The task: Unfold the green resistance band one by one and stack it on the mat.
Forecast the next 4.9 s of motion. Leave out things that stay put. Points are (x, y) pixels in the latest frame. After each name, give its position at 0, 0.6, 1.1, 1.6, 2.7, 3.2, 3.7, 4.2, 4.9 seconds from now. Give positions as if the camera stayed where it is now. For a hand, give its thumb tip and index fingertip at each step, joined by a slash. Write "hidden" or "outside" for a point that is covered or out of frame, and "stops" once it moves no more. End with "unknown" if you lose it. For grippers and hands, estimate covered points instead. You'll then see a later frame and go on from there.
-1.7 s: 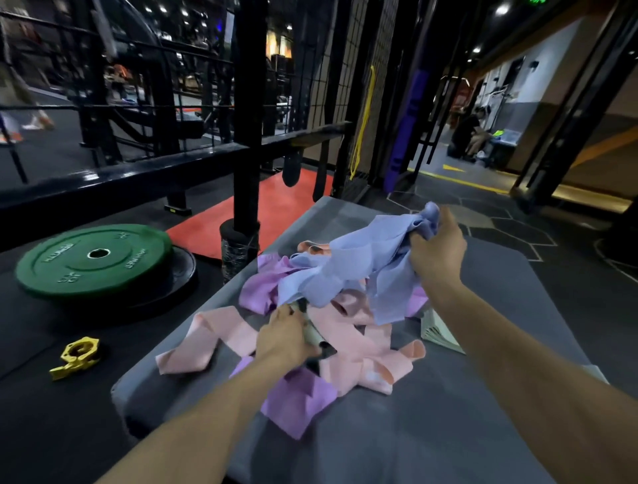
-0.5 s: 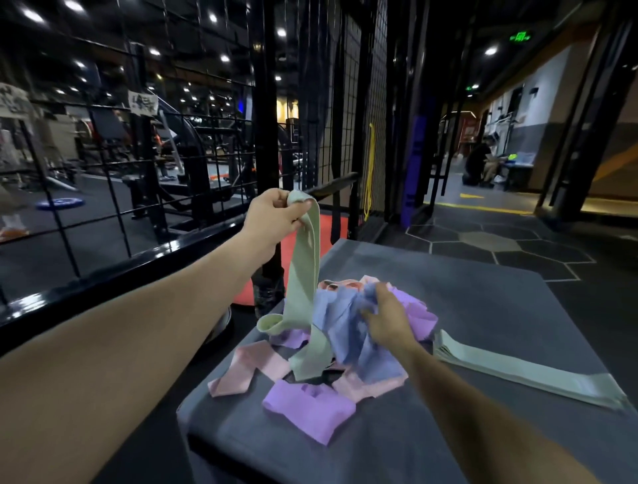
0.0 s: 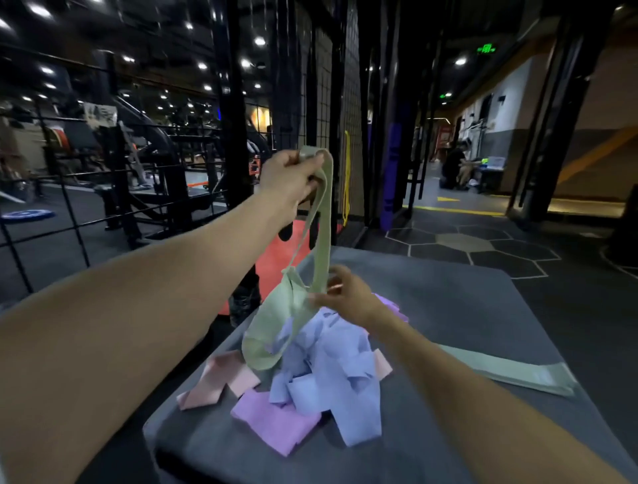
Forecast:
green resistance band: (319, 230) (336, 265) (344, 273) (394, 312) (473, 399) (470, 408) (472, 413) (465, 423) (464, 422)
green resistance band: (269, 329) (341, 369) (402, 446) stops
left hand: (322, 159)/(315, 157) (285, 260)/(293, 270) (294, 280)/(296, 275) (339, 311)/(344, 292) (421, 359)/(425, 354) (469, 369)/(463, 368) (468, 367)/(461, 356) (449, 362)/(450, 350) (459, 369)/(462, 366)
right hand: (308, 295)/(317, 273) (374, 274)/(382, 281) (398, 275)/(401, 271) (453, 331)/(459, 330) (508, 379)/(509, 394) (481, 362)/(481, 372) (490, 352)/(487, 356) (458, 391)/(463, 394) (469, 368)/(468, 365)

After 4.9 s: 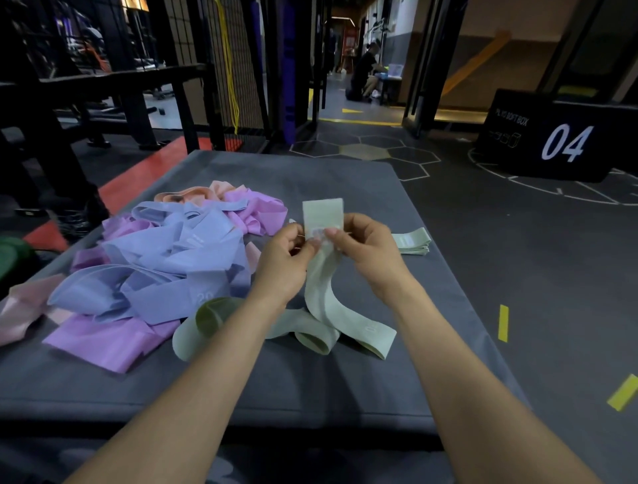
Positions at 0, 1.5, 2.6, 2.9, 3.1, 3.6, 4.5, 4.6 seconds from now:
green resistance band: (322, 284) (369, 237) (356, 230) (356, 231) (354, 232) (353, 229) (356, 245) (356, 245)
green resistance band: (279, 323) (279, 323) (279, 323) (279, 323) (279, 323) (279, 323) (281, 315) (287, 310)
left hand: (319, 236)/(322, 232) (287, 236)/(283, 227) (297, 222)/(291, 215) (311, 228)/(305, 207) (307, 244)/(302, 222) (300, 233)/(294, 209) (301, 320)/(297, 300) (298, 319)/(298, 304)
right hand: (325, 231)/(324, 227) (440, 250)/(445, 246) (433, 233)/(430, 227) (422, 234)/(419, 219) (420, 232)/(417, 227) (413, 227)/(414, 216) (313, 313)/(309, 303) (318, 298)/(314, 299)

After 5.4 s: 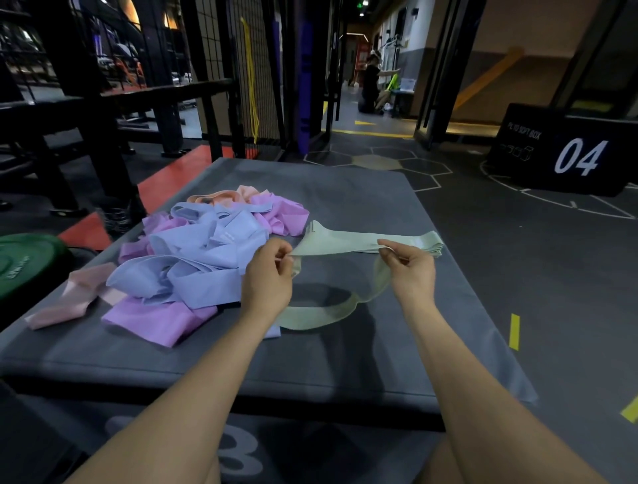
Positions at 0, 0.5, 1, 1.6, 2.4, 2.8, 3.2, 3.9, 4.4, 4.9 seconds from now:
green resistance band: (337, 247) (328, 250) (334, 250) (336, 281) (372, 294) (384, 309) (379, 298) (366, 229) (384, 223) (381, 230)
left hand: (284, 255)/(290, 254) (282, 250)/(284, 244) (274, 258)/(284, 253) (276, 249)/(277, 252) (302, 268)/(303, 269) (368, 266)/(364, 249) (372, 243)/(382, 237) (311, 187)/(308, 175) (309, 210)/(318, 207) (314, 226)/(315, 224)
right hand: (384, 249)/(379, 239) (393, 268)/(387, 254) (380, 264)/(385, 270) (403, 264)/(394, 253) (433, 262)/(435, 258) (391, 257)/(407, 253) (376, 262)/(384, 254) (418, 292)/(419, 288) (442, 232)/(450, 225) (442, 229)/(441, 227)

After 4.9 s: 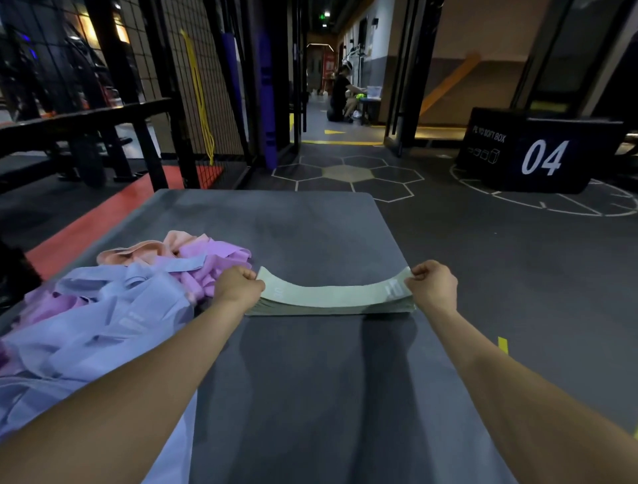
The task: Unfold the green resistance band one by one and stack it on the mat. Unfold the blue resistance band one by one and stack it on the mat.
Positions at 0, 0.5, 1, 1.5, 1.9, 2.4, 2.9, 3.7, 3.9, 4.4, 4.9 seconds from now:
bunch of blue resistance bands: (100, 327) (100, 327) (100, 327) (100, 327) (100, 327) (100, 327) (111, 343) (79, 347) (78, 373) (73, 381) (73, 381)
left hand: (254, 287)/(252, 287) (256, 291)/(254, 284) (245, 305)/(256, 289) (249, 302)/(261, 291) (252, 301)/(254, 286) (218, 288)/(225, 273) (3, 397)/(17, 365) outside outside (153, 285)/(132, 258) (167, 285)/(163, 268)
right hand: (413, 277)/(413, 273) (397, 279)/(403, 265) (283, 318)/(282, 279) (283, 317)/(276, 284) (287, 318)/(284, 285) (257, 297)/(261, 274) (83, 439)/(87, 355) (63, 317)/(54, 299) (72, 377)/(67, 321) (199, 255)/(203, 244) (217, 256)/(216, 249)

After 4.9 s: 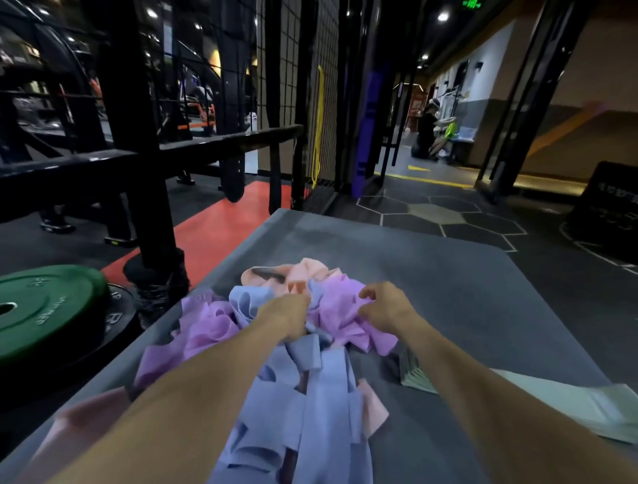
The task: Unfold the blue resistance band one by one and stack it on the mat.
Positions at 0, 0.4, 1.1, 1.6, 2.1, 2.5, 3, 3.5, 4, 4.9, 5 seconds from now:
blue resistance band: (331, 419) (331, 419) (331, 419) (359, 423) (502, 383) outside outside outside outside outside outside
bunch of blue, purple and pink bands: (279, 302) (249, 238) (260, 337) hidden hidden hidden hidden hidden hidden hidden hidden
left hand: (310, 322)/(304, 300) (241, 230)/(231, 209) (265, 382)/(263, 361) (298, 453)/(294, 414) outside outside outside outside (457, 457)/outside (421, 435)/(424, 437) (420, 438)/(417, 428)
right hand: (368, 302)/(362, 292) (361, 285)/(359, 277) (305, 447)/(331, 399) (396, 396)/(443, 464) outside outside outside outside outside outside outside

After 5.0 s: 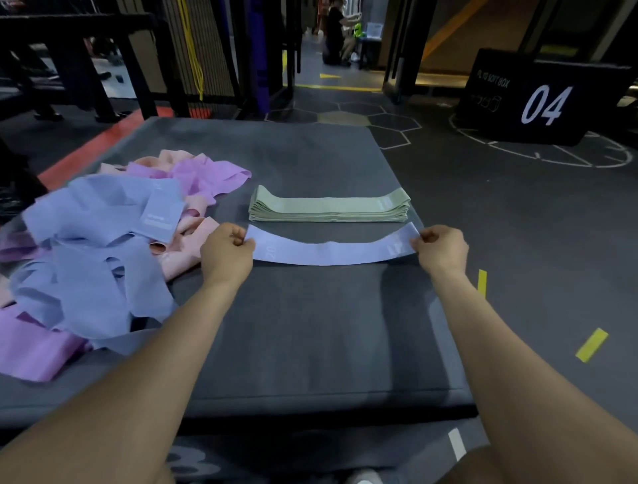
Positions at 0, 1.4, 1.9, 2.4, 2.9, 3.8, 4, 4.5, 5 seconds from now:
blue resistance band: (332, 251) (351, 264) stops
blue resistance band: hidden (157, 330) (138, 317) (197, 223) (270, 227) (262, 248) (256, 254) (261, 263) (302, 233)
left hand: (247, 238)/(246, 235) (138, 274)/(134, 255) (97, 295)/(96, 285) (160, 252)/(156, 232) (255, 234)/(252, 214) (261, 221)/(263, 215) (243, 210)/(247, 232) (251, 225)/(253, 241) (272, 243)/(270, 239)
right hand: (418, 239)/(415, 238) (210, 273)/(220, 257) (157, 320)/(157, 322) (242, 215)/(236, 228) (274, 193)/(262, 214) (285, 215)/(270, 207) (273, 220)/(260, 216) (258, 220)/(263, 226) (354, 197)/(353, 199)

